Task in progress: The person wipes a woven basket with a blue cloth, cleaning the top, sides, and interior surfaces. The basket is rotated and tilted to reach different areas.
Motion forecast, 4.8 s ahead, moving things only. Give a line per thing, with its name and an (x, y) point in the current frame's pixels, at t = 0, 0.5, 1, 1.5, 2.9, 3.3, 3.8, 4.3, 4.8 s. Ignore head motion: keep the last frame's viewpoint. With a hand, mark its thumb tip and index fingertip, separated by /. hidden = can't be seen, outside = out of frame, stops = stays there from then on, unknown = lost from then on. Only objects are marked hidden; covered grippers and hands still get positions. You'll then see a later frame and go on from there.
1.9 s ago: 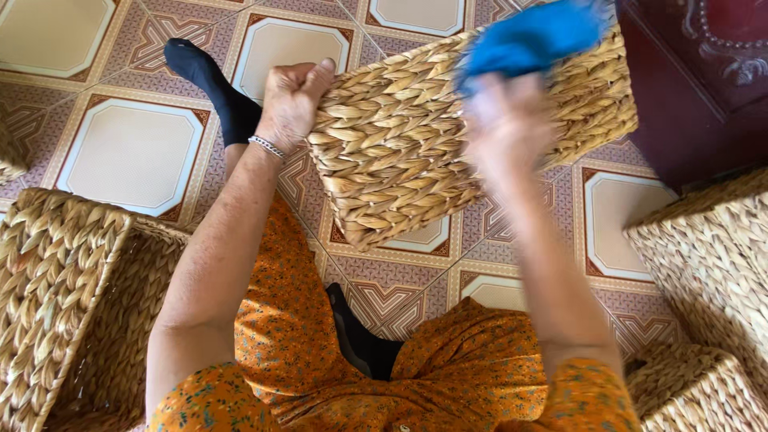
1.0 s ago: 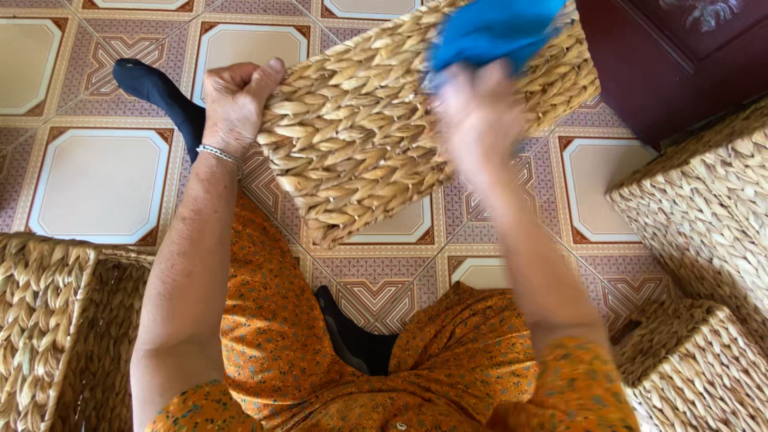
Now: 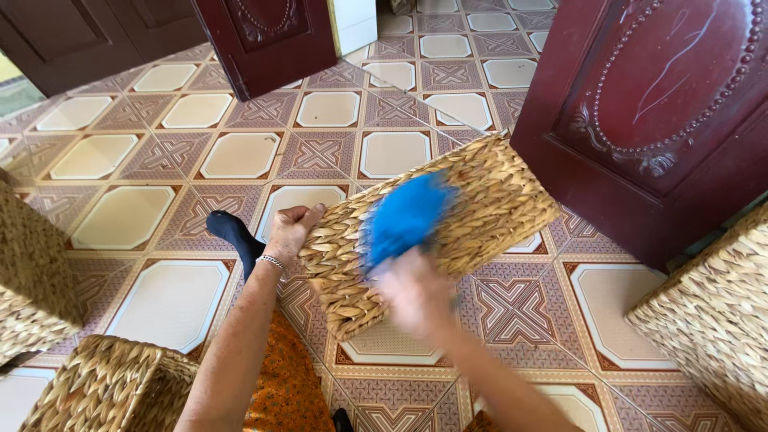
woven rectangular basket: (426, 230) (422, 233) (427, 238) (423, 255) (428, 224) (411, 230) (402, 239) (444, 289) (444, 338)
blue cloth: (406, 220) (458, 187) (351, 250) (515, 161) (367, 283) (529, 186) (524, 251) (569, 246) (522, 256)
left hand: (320, 209)/(318, 227) (322, 209)/(315, 222) (324, 213)/(316, 227) (331, 222)/(324, 238) (317, 201)/(305, 215) (307, 195)/(301, 192) (355, 342)/(331, 314) (338, 330)/(324, 347) (350, 342)/(326, 312)
right hand: (397, 270)/(395, 260) (484, 220)/(490, 210) (364, 300)/(359, 282) (519, 186)/(530, 179) (373, 330)/(364, 326) (545, 217)/(549, 209) (548, 219)/(546, 215) (559, 213)/(564, 209) (567, 261)/(580, 233)

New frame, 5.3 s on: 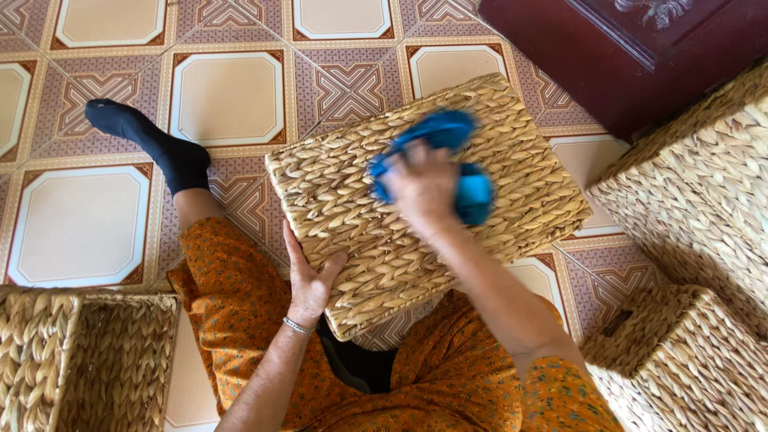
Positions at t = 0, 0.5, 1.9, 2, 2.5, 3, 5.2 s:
woven rectangular basket: (422, 202) (418, 202) (424, 174) (425, 173) (421, 179) (423, 172) (420, 184)
blue cloth: (434, 156) (431, 125) (335, 243) (346, 236) (502, 195) (426, 224) (464, 131)
left hand: (338, 257)/(289, 223) (324, 263)/(293, 230) (316, 252)/(292, 221) (315, 250)/(291, 222) (308, 245)/(293, 221) (313, 251)/(300, 227) (351, 290)/(299, 246)
right hand: (366, 188)/(377, 150) (449, 136)/(443, 122) (335, 298)/(324, 283) (370, 270)/(363, 264) (473, 234)/(479, 225) (454, 252)/(452, 246) (434, 157)/(434, 150)

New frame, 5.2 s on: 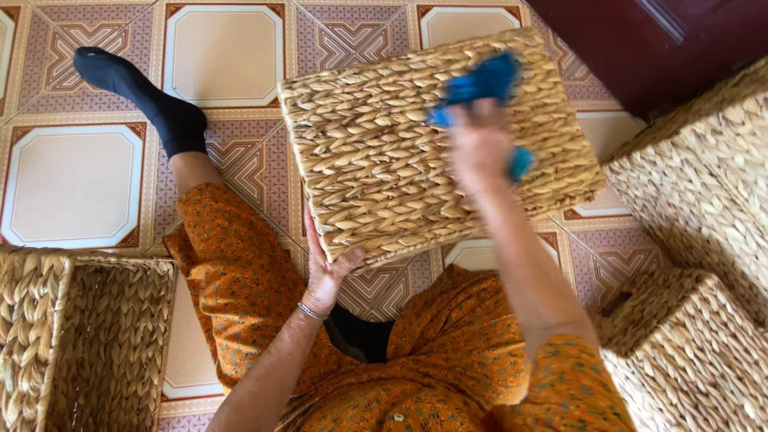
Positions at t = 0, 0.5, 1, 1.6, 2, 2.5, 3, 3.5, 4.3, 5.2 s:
woven rectangular basket: (434, 146) (438, 141) (439, 141) (415, 131) (458, 152) (470, 44) (481, 48) (490, 53) (474, 48) (489, 53)
blue cloth: (482, 94) (419, 149) (493, 223) (536, 171) (579, 30) outside (414, 40) outside (628, 1) outside
left hand: (359, 251)/(306, 206) (359, 256)/(312, 201) (265, 86)/(259, 75) (288, 111)/(262, 69) (343, 145)/(271, 80) outside outside outside outside outside
right hand: (449, 120)/(449, 113) (452, 175)/(447, 167) (487, 263)/(499, 243) (526, 209)/(538, 191) (617, 68)/(612, 51) outside (366, 129)/(357, 96) outside (601, 40)/outside outside

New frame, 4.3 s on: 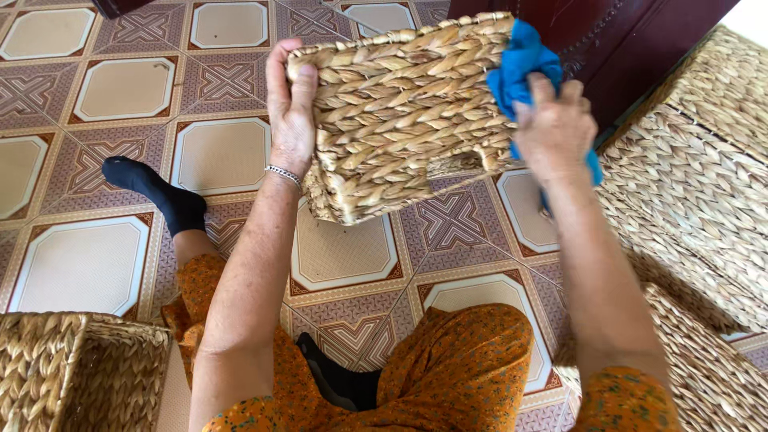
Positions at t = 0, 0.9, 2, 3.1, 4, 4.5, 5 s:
woven rectangular basket: (420, 116) (431, 118) (426, 106) (417, 96) (386, 99) (363, 122) (367, 140)
blue cloth: (526, 78) (540, 60) (380, 99) (352, 161) (461, 162) (475, 144) (485, 159)
left hand: (305, 68)/(297, 46) (318, 74)/(313, 51) (304, 63)/(298, 44) (296, 53)/(289, 34) (251, 11)/outside unknown
right hand: (514, 104)/(527, 76) (521, 66)/(545, 47) (372, 156)/(358, 130) (369, 199)/(361, 176) (460, 146)/(490, 122) (461, 141)/(486, 122) (470, 159)/(497, 141)

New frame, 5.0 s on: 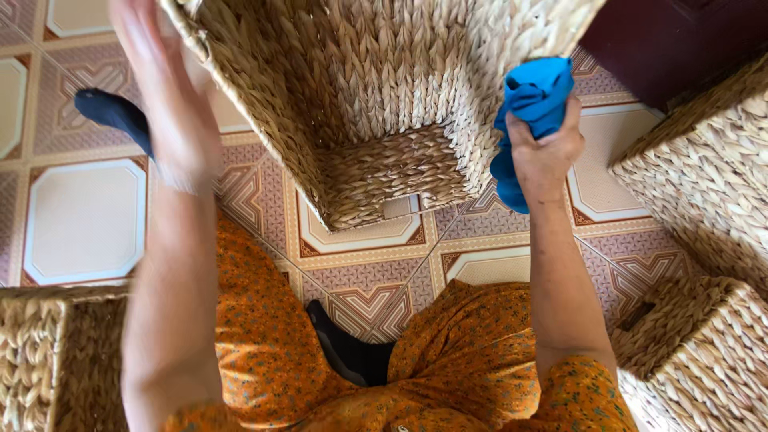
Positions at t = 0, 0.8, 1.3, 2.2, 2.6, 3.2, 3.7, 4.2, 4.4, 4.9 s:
woven rectangular basket: (378, 84) (381, 78) (369, 80) (377, 76) (368, 67) (382, 67) (373, 72) (429, 55) (426, 76) (396, 103)
blue cloth: (530, 114) (492, 195) (497, 185) (506, 163) (501, 10) (497, 199) outside (210, 83) (422, 39) (555, 57)
left hand: (135, 29)/(127, 2) (286, 102)/(242, 57) (279, 96)/(243, 50) (279, 102)/(240, 52) (273, 97)/(234, 49) (287, 101)/(244, 52) (303, 162)/(259, 112) (316, 175)/(285, 132) (320, 172)/(284, 127) (330, 175)/(287, 124)
right hand: (511, 112)/(550, 89) (483, 171)/(515, 149) unknown

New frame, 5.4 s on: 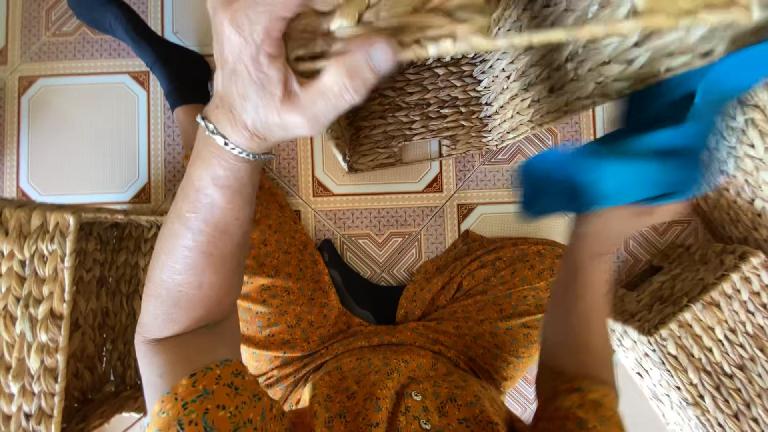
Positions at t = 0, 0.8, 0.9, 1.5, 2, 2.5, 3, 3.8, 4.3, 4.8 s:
woven rectangular basket: (492, 66) outside outside outside outside outside outside outside (491, 31) (512, 5)
blue cloth: (642, 150) (387, 140) (482, 98) (408, 157) (469, 145) (399, 145) (427, 139) (428, 147) (459, 132) (453, 147)
left hand: (364, 57)/(333, 7) (369, 16)/outside (369, 27)/outside (370, 10)/outside (379, 15)/outside (368, 10)/outside outside outside (362, 2)/outside (377, 26)/outside
right hand: (609, 171)/(617, 150) (398, 121)/(386, 110) (424, 117)/(414, 103) (378, 151)/(364, 141) (430, 115)/(424, 100) (421, 153)/(408, 149) (385, 130)/(376, 111) (429, 110)/(423, 98) (469, 147)/(474, 139) (457, 89)/(463, 80)

